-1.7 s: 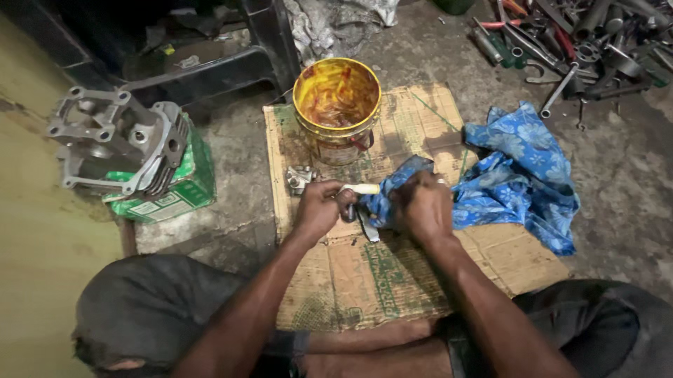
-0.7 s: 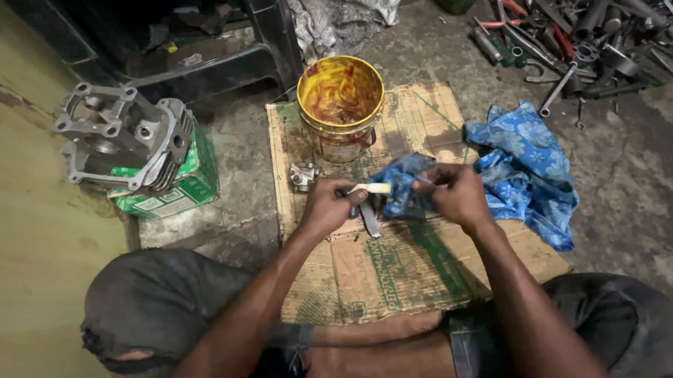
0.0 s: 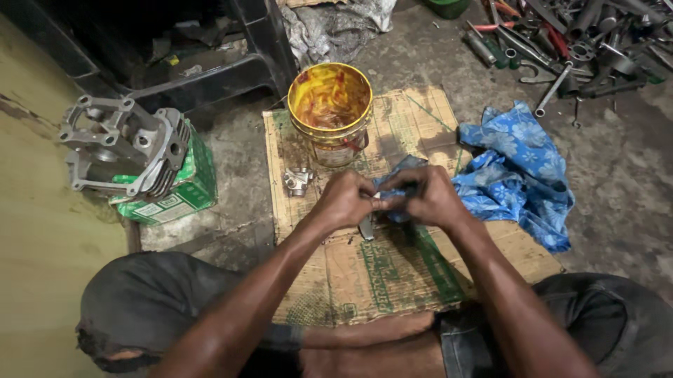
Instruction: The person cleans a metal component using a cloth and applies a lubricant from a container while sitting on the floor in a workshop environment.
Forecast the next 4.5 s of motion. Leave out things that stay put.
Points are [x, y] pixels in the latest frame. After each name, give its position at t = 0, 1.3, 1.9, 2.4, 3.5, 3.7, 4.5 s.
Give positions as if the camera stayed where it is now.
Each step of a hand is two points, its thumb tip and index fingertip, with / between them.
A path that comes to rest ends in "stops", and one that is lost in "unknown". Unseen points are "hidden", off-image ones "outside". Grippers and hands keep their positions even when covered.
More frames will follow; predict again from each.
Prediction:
white plastic elbow fitting with yellow tip: [376, 195] [374, 183] [369, 179] [384, 181] [378, 181] [389, 192] [329, 174]
left hand: [388, 206]/[376, 202] [372, 186]/[372, 186] [367, 183]/[368, 177] [372, 184]/[373, 183] [364, 189]/[371, 196] [388, 200]/[388, 187] [325, 186]/[334, 166]
right hand: [384, 206]/[382, 189] [390, 195]/[390, 178] [398, 174]/[394, 158] [417, 165]/[412, 160] [397, 184]/[395, 177] [397, 184]/[394, 174] [461, 156]/[467, 150]

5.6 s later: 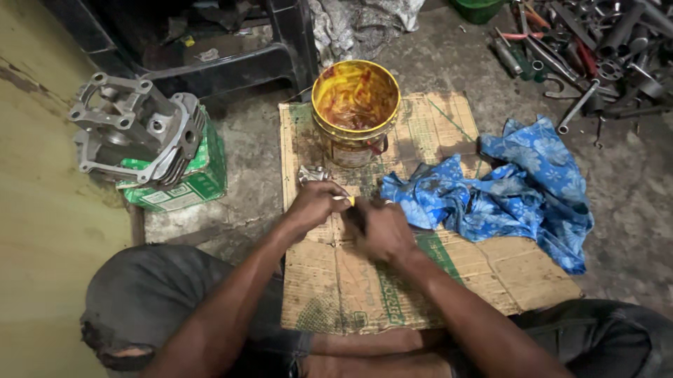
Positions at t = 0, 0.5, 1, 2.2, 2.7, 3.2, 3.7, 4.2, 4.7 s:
white plastic elbow fitting with yellow tip: [345, 198] [365, 193] [373, 207] [380, 225] [366, 215] hidden hidden hidden hidden
black cylindrical cap: [357, 215] [395, 208] [391, 210] [390, 234] [382, 222] [376, 219] [383, 207] [375, 211] [351, 188]
left hand: [349, 203]/[350, 201] [361, 188]/[364, 188] [371, 201]/[370, 206] [366, 219]/[367, 218] [384, 204]/[380, 204] [366, 190]/[380, 202] [380, 188]/[388, 198] [368, 184]/[376, 184] [343, 173]/[356, 185]
right hand: [351, 233]/[358, 206] [406, 195]/[392, 199] [402, 197]/[388, 205] [391, 210]/[386, 228] [389, 200]/[384, 217] [376, 224]/[381, 210] [381, 213]/[388, 207] [394, 229]/[386, 203] [475, 196]/[491, 166]

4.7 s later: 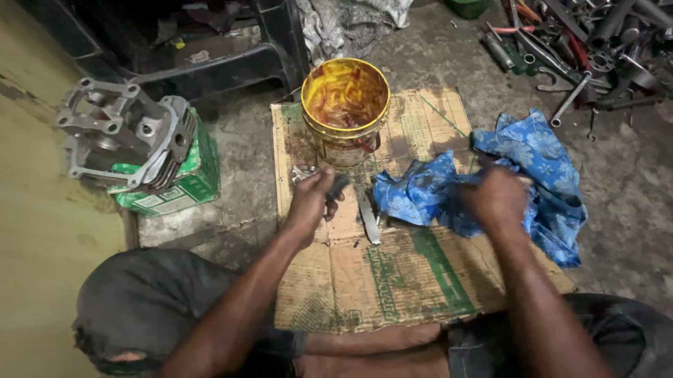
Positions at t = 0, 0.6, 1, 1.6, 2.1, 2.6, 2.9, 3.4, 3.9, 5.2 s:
blue floral cloth: [500, 187] [467, 190] [429, 190] [436, 190] [442, 183] [424, 185] [431, 189] [424, 193] [437, 185] [434, 189]
left hand: [330, 171]/[344, 183] [325, 168]/[339, 185] [346, 190]/[370, 201] [369, 192]/[362, 186] [359, 197]/[359, 181] [344, 177]/[350, 175] [356, 184]/[356, 171] [342, 181]/[340, 165] [359, 182]/[358, 169] [366, 188]/[375, 193]
right hand: [463, 191]/[479, 160] [459, 171]/[471, 161] [347, 232]/[353, 209] [371, 199]/[373, 202] [392, 195]/[386, 176] [355, 210]/[359, 197] [370, 195]/[377, 195] [401, 171]/[406, 177] [377, 204]/[381, 203] [359, 209]/[370, 189]

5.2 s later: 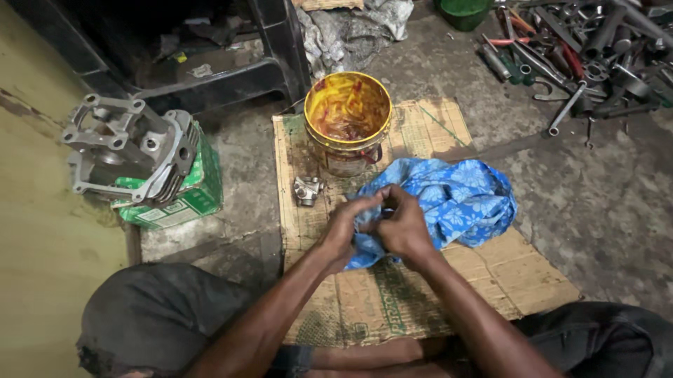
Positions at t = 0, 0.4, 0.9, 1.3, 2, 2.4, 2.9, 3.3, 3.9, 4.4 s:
blue floral cloth: [440, 204] [443, 205] [417, 210] [444, 206] [438, 207] [438, 210] [431, 208] [446, 209] stops
white plastic elbow fitting with yellow tip: hidden hidden [341, 225] hidden hidden hidden hidden hidden hidden [396, 224]
black cylindrical cap: hidden [356, 224] [329, 205] [354, 200] hidden hidden [349, 197] [352, 202] [356, 212] [338, 208]
left hand: [370, 201]/[379, 206] [359, 202]/[379, 208] [335, 173]/[340, 191] [350, 175]/[366, 189] [301, 183]/[369, 183] [360, 187]/[361, 186] [366, 192]/[364, 194] [370, 237]/[388, 227] [366, 220]/[366, 211] [377, 228]/[379, 231]
right hand: [363, 222]/[374, 202] [386, 224]/[375, 208] [415, 197]/[412, 174] [375, 228]/[370, 210] [365, 216]/[367, 220] [386, 224]/[383, 208] [382, 216]/[381, 211] [398, 207]/[395, 208] [383, 209]/[381, 210] [391, 211]/[378, 212]

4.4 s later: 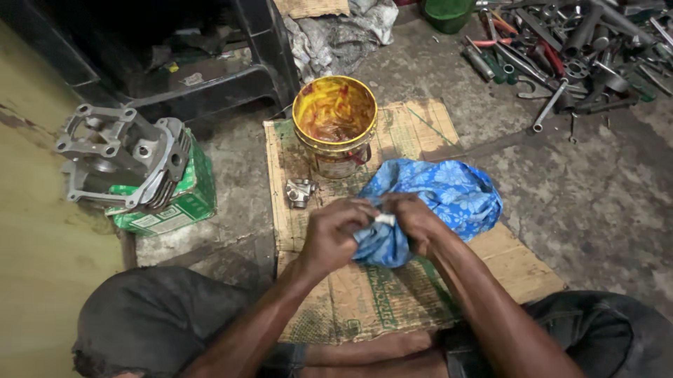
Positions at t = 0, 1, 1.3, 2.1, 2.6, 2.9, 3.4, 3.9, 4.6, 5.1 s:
blue floral cloth: [431, 203] [442, 202] [436, 197] [517, 189] [515, 191] [515, 191] [522, 190] [521, 188] [498, 188] [494, 191]
white plastic elbow fitting with yellow tip: [385, 219] [303, 181] [300, 184] hidden hidden [303, 227] stops
black cylindrical cap: [329, 206] [294, 201] [297, 202] hidden hidden [286, 221] stops
flat metal blade: hidden hidden hidden [366, 227] [367, 221] [361, 225] [357, 199] [367, 202] [388, 213] [385, 216]
left hand: [367, 224]/[369, 226] [301, 189]/[301, 176] [301, 193]/[299, 190] [311, 216]/[285, 197] [321, 197]/[296, 178] [355, 230]/[363, 222] [341, 206]/[344, 209] [352, 209]/[355, 213] [378, 231]/[378, 234] [371, 231]/[371, 235]
right hand: [382, 209]/[370, 210] [544, 155]/[546, 136] [446, 183]/[442, 170] [439, 199]/[439, 183] [369, 242]/[378, 220] [386, 228]/[375, 225] [431, 205]/[441, 204] [435, 192]/[432, 186] [408, 187]/[406, 195] [430, 190]/[426, 190]

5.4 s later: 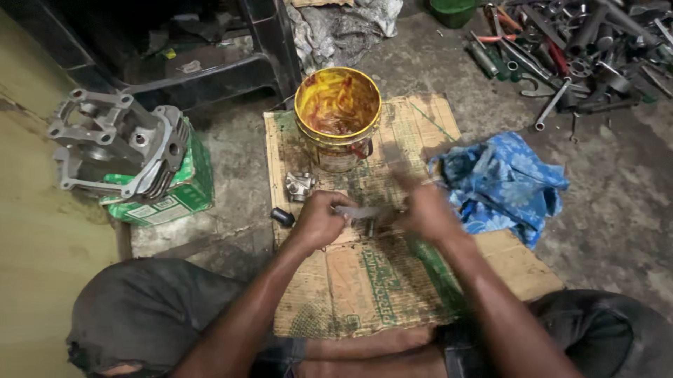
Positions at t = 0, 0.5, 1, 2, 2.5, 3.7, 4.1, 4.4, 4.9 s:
blue floral cloth: [500, 187] [500, 187] [500, 187] [500, 187] [500, 187] [500, 187] [501, 184] [496, 180] [473, 179]
flat metal blade: [360, 212] [406, 184] [397, 171] [392, 184] [414, 172] [383, 190] [434, 182] [429, 167] hidden
small metal carburetor part: [301, 186] [304, 179] [350, 205] [353, 214] [345, 219] [344, 217] [342, 214] [356, 225] [361, 223]
left hand: [348, 215]/[355, 209] [307, 182]/[284, 160] [344, 210]/[353, 196] [352, 193]/[363, 197] [350, 189]/[355, 196] [345, 189]/[353, 190] [322, 176]/[356, 177] [331, 173]/[376, 191] [343, 170]/[388, 194]
right hand: [392, 218]/[400, 180] [396, 189]/[401, 202] [377, 191]/[376, 186] [364, 195]/[370, 201] [386, 181]/[385, 183] [361, 199]/[365, 201] [411, 197]/[437, 202] [413, 183]/[424, 182] [428, 174]/[431, 172]

